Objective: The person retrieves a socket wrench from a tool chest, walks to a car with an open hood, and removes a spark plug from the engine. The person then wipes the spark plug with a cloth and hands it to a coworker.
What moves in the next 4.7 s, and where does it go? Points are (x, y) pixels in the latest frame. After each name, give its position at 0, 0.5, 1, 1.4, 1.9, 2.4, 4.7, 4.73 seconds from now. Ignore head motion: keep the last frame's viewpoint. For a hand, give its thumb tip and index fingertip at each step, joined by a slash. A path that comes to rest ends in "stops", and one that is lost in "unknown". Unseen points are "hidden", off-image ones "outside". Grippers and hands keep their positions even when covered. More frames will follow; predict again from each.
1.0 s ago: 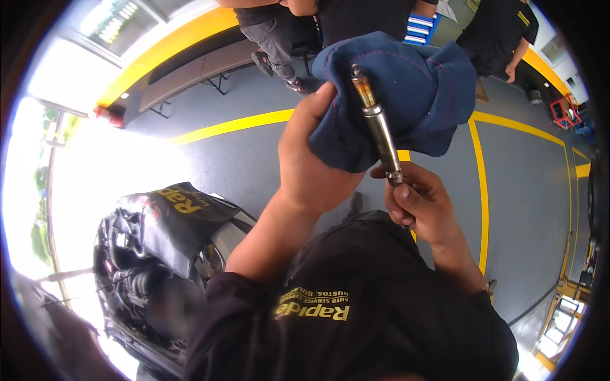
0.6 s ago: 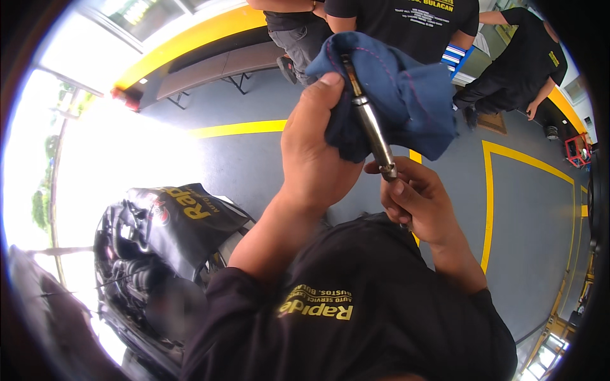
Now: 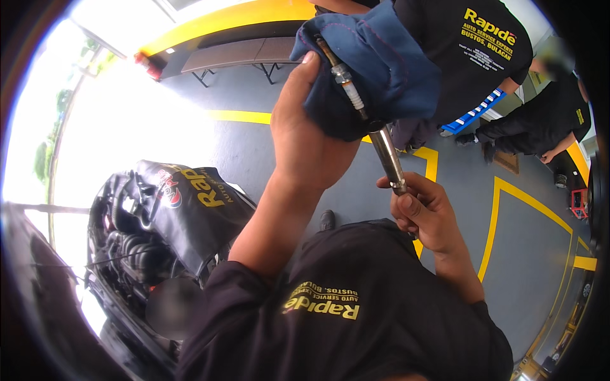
blue cloth: (367, 74) (348, 56) (328, 25) (359, 13) outside (403, 6) (414, 0) (414, 1)
spark plug: (342, 77) (329, 61) (319, 31) (349, 14) outside (397, 6) outside outside
chrome socket wrench: (393, 170) (389, 162) (387, 130) (421, 124) (414, 81) (388, 49) (379, 45) (379, 45)
left hand: (301, 59)/(345, 39) (293, 44)/(327, 30) (304, 22)/(320, 16) (340, 6)/(351, 3) outside outside/(404, 2) (399, 16)/(404, 17) (399, 17)/(403, 18)
right hand: (402, 197)/(379, 184) (398, 187)/(376, 176) (394, 156)/(377, 146) (423, 138)/(411, 135) (416, 89)/(410, 90) (383, 49)/(381, 56) (375, 45)/(372, 51) (375, 45)/(372, 51)

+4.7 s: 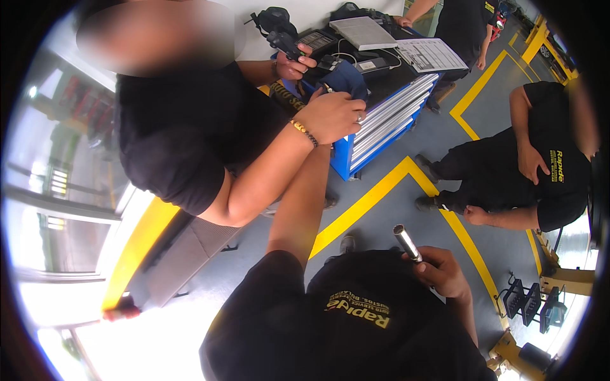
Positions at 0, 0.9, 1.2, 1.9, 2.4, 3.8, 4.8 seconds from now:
blue cloth: (345, 80) (340, 81) (349, 80) (344, 86) (343, 87) (348, 95) (375, 97)
spark plug: (328, 90) (323, 92) (332, 92) (329, 93) (330, 94) (335, 101) (354, 104)
chrome socket wrench: (410, 247) (397, 246) (403, 248) (401, 253) (402, 255) (396, 258) (392, 250)
left hand: (351, 129)/(353, 123) (345, 131)/(342, 127) (349, 134)/(348, 128) (321, 85)/(334, 74) (321, 86)/(335, 75) (323, 89)/(338, 77) (334, 85)/(358, 73)
right hand: (418, 265)/(406, 258) (409, 265)/(398, 255) (410, 267)/(398, 258) (408, 271)/(397, 264) (408, 273)/(396, 267) (402, 276)/(393, 269) (400, 267)/(389, 261)

